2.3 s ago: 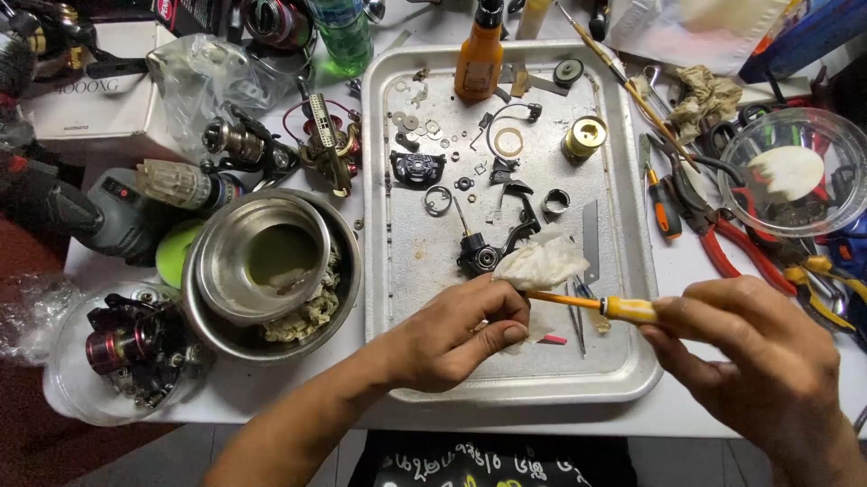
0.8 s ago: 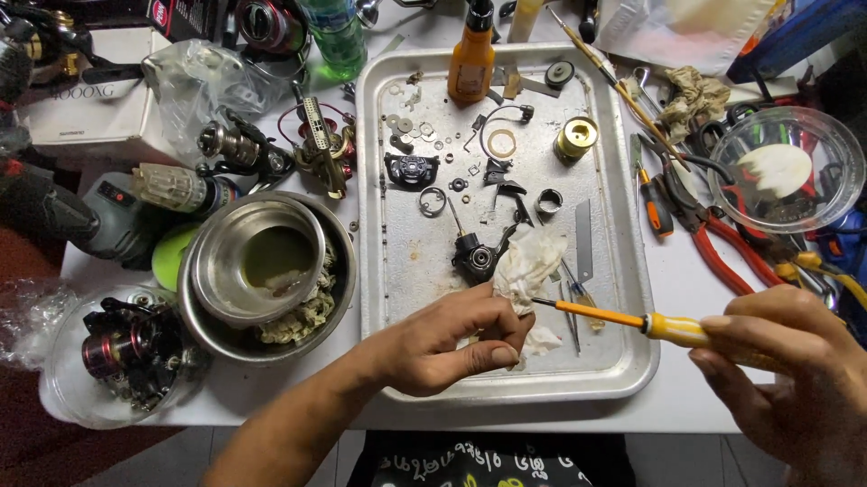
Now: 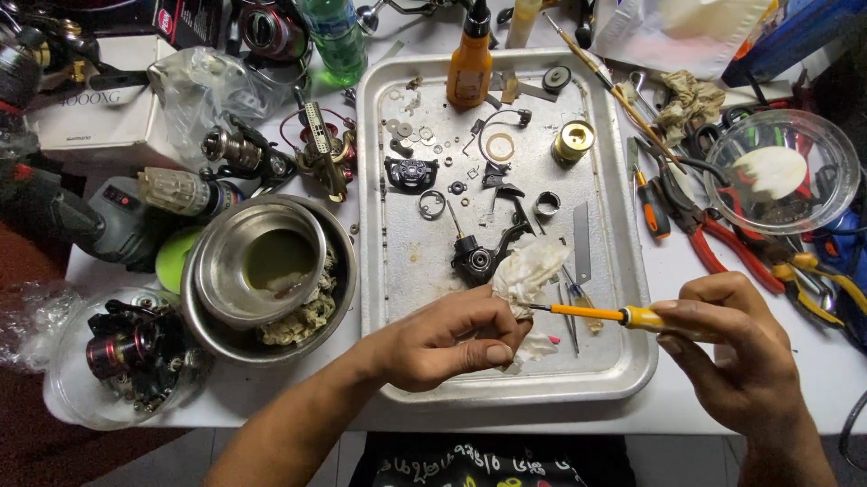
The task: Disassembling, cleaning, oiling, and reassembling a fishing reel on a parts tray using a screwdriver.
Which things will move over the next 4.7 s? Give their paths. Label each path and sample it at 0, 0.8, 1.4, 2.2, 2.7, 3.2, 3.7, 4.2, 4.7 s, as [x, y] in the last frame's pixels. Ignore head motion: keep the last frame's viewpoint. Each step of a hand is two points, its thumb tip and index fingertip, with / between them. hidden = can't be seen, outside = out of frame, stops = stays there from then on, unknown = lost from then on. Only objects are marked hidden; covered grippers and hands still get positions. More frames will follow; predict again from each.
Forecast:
yellow-orange screwdriver: [629, 317] [629, 300] [836, 265] [595, 325] [597, 332] [600, 336] [584, 336] [587, 336] [578, 342]
crumpled white tissue: [530, 269] [554, 299] [773, 273] [742, 280] stops
left hand: [504, 353]/[501, 355] [528, 387]/[528, 382] [475, 291]/[489, 301] [482, 293]/[484, 310] [486, 303]/[484, 321] [488, 310]/[489, 327] [487, 299]/[478, 315] [486, 306]/[482, 317] [486, 332]/[484, 311]
right hand: [663, 332]/[667, 302] [642, 332]/[629, 277] [825, 291]/[836, 254] [623, 351]/[609, 310] [625, 359]/[611, 317] [628, 361]/[612, 320] [624, 360]/[604, 327] [622, 359]/[607, 322] [614, 363]/[593, 332]

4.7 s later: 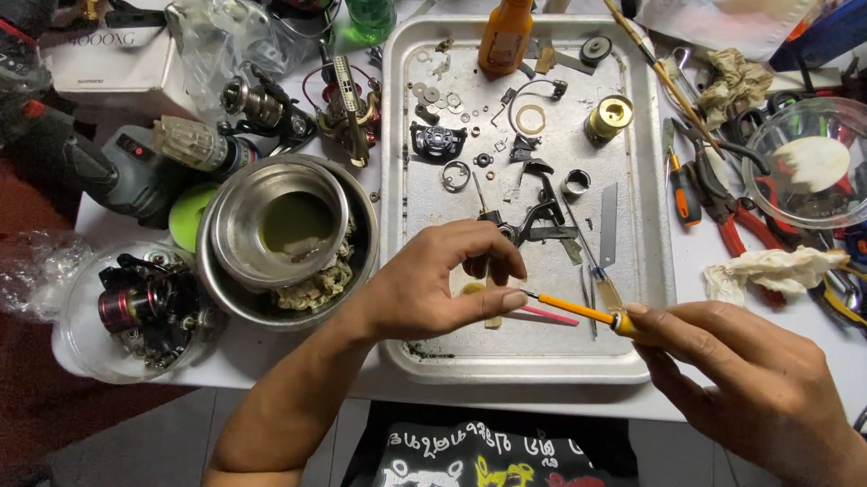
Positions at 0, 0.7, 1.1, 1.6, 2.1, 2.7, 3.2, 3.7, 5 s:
yellow-orange screwdriver: [612, 321] [621, 330] [613, 329] [537, 333] [515, 325] [505, 321] [505, 319] [505, 320] [592, 184]
left hand: [521, 303]/[517, 283] [522, 311]/[528, 298] [522, 315]/[534, 283] [472, 315]/[499, 251] [459, 295]/[482, 262] [455, 291]/[480, 267] [458, 288]/[481, 275] [457, 289]/[481, 272] [516, 232]/[476, 199]
right hand: [648, 344]/[632, 310] [652, 354]/[640, 319] [646, 358]/[634, 320] [567, 364]/[555, 342] [535, 352]/[533, 334] [527, 349]/[526, 331] [524, 346]/[523, 331] [525, 346]/[522, 331] [594, 216]/[589, 200]

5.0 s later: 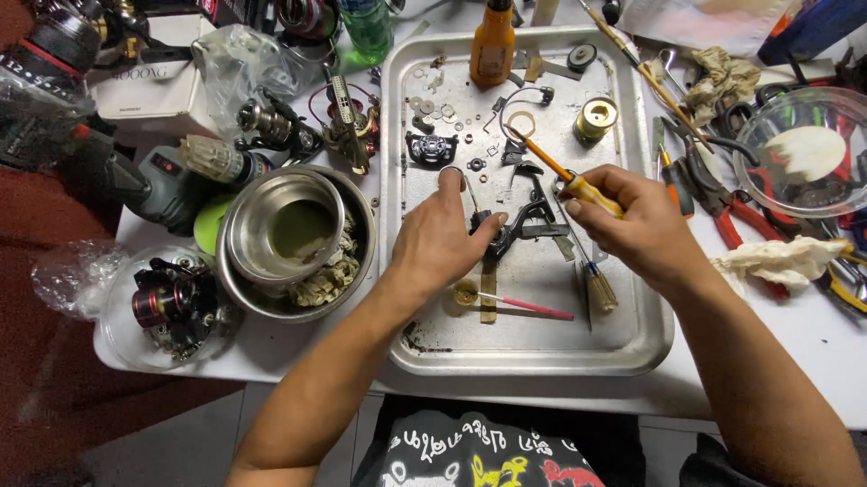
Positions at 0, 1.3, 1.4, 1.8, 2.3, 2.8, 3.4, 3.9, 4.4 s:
yellow-orange screwdriver: [569, 180] [625, 154] [625, 150] [610, 164] [545, 239] [544, 238] [538, 238] [542, 243] [545, 243]
black reel body with shaft: [499, 234] [511, 227] [509, 228] [489, 224] [449, 210] [456, 212] [463, 213] stops
left hand: [499, 227]/[463, 198] [505, 192]/[508, 181] [499, 186]/[528, 193] [460, 172]/[523, 196] [397, 175]/[468, 193] [415, 183]/[478, 204] [435, 187]/[482, 207] [439, 190]/[481, 210] [447, 193]/[485, 212]
right hand: [573, 209]/[568, 195] [579, 194]/[599, 184] [575, 194]/[597, 182] [582, 196]/[590, 186] [556, 262]/[556, 229] [553, 256]/[552, 230] [549, 251]/[547, 233] [560, 258]/[552, 233] [551, 264]/[554, 236]

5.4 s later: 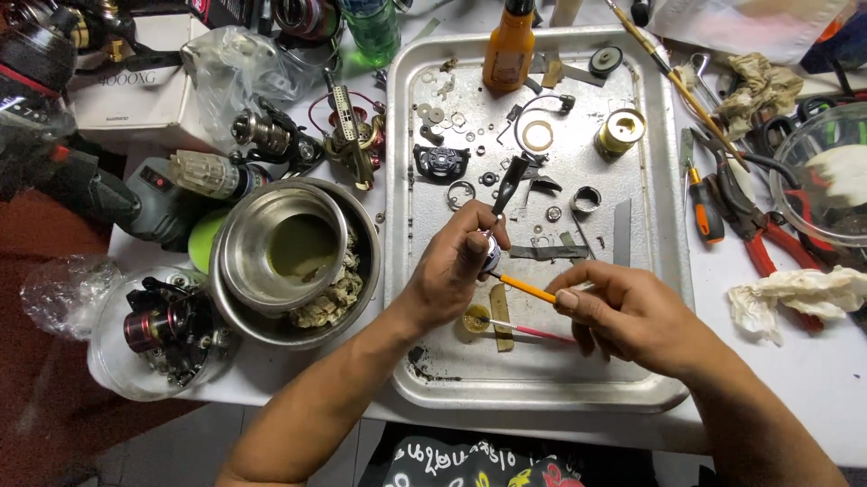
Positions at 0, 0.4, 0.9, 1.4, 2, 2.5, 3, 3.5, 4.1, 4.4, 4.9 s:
yellow-orange screwdriver: [545, 295] [548, 290] [538, 281] [530, 272] [528, 272] [531, 274] [543, 294] [540, 291] [542, 293] [532, 275] [520, 271]
black reel body with shaft: [489, 249] [484, 245] [476, 243] [472, 240] [473, 241] [475, 241] [474, 238] [483, 246] [487, 247] [483, 244] [476, 241]
left hand: [473, 241]/[504, 248] [473, 229]/[495, 242] [465, 223]/[490, 238] [452, 213]/[487, 234] [447, 209]/[486, 233] [450, 209]/[490, 236] [435, 207]/[488, 231] [456, 218]/[496, 237] [461, 221]/[498, 238] [451, 211]/[495, 234] [448, 207]/[492, 233]
right hand: [561, 299]/[548, 304] [553, 301]/[553, 284] [555, 288]/[544, 268] [554, 277]/[541, 271] [561, 286]/[540, 273] [549, 283]/[541, 277] [547, 326]/[549, 284] [558, 296]/[542, 291] [556, 297]/[538, 287] [560, 284]/[545, 271] [551, 286]/[531, 270]

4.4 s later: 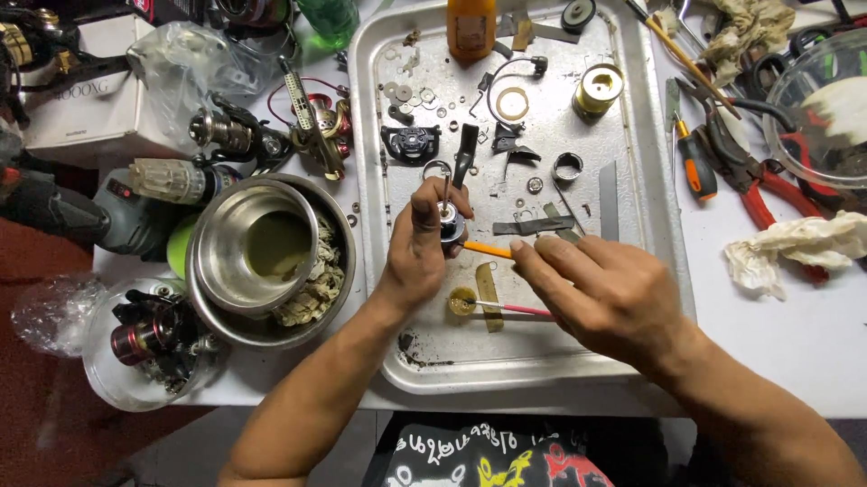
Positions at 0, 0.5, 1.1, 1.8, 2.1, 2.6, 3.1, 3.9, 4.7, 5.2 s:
yellow-orange screwdriver: [504, 253] [494, 250] [514, 264] [625, 270] [530, 336] [524, 332] [657, 202] [533, 245] [538, 249] [535, 257]
black reel body with shaft: [451, 226] [444, 223] [452, 226] [470, 286] [477, 310] [479, 316] [450, 238] [430, 220] [439, 222] [441, 231]
left hand: [410, 195]/[466, 214] [407, 191]/[462, 213] [423, 203]/[470, 216] [430, 220]/[482, 287] [467, 238]/[478, 303] [479, 250]/[502, 326] [409, 181]/[472, 213] [371, 199]/[466, 174] [407, 231]/[460, 145] [472, 249]/[463, 151]
right hand: [534, 260]/[518, 248] [526, 263]/[503, 248] [524, 274]/[506, 261] [563, 283]/[577, 254] [507, 317]/[510, 299] [510, 311]/[515, 299] [632, 223]/[654, 195] [548, 266]/[536, 231] [554, 268]/[543, 232] [540, 283]/[530, 243]

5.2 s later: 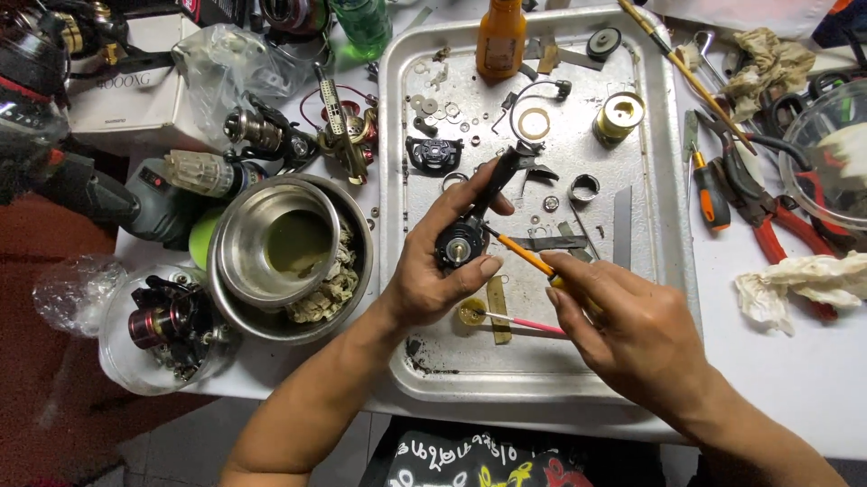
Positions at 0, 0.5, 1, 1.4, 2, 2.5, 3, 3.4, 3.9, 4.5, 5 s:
yellow-orange screwdriver: [551, 273] [547, 283] [541, 270] [551, 272] [551, 276] [554, 277] [542, 272] [535, 252] [539, 252] [541, 264] [539, 271]
right hand: [555, 298]/[547, 259] [551, 304]/[532, 272] [545, 289]/[550, 266] [548, 283]/[551, 261] [552, 297]/[556, 265] [559, 294]/[553, 256] [565, 274]/[541, 278] [559, 264]/[548, 252] [552, 265]/[536, 251] [546, 287]/[537, 259] [535, 285]/[532, 267]

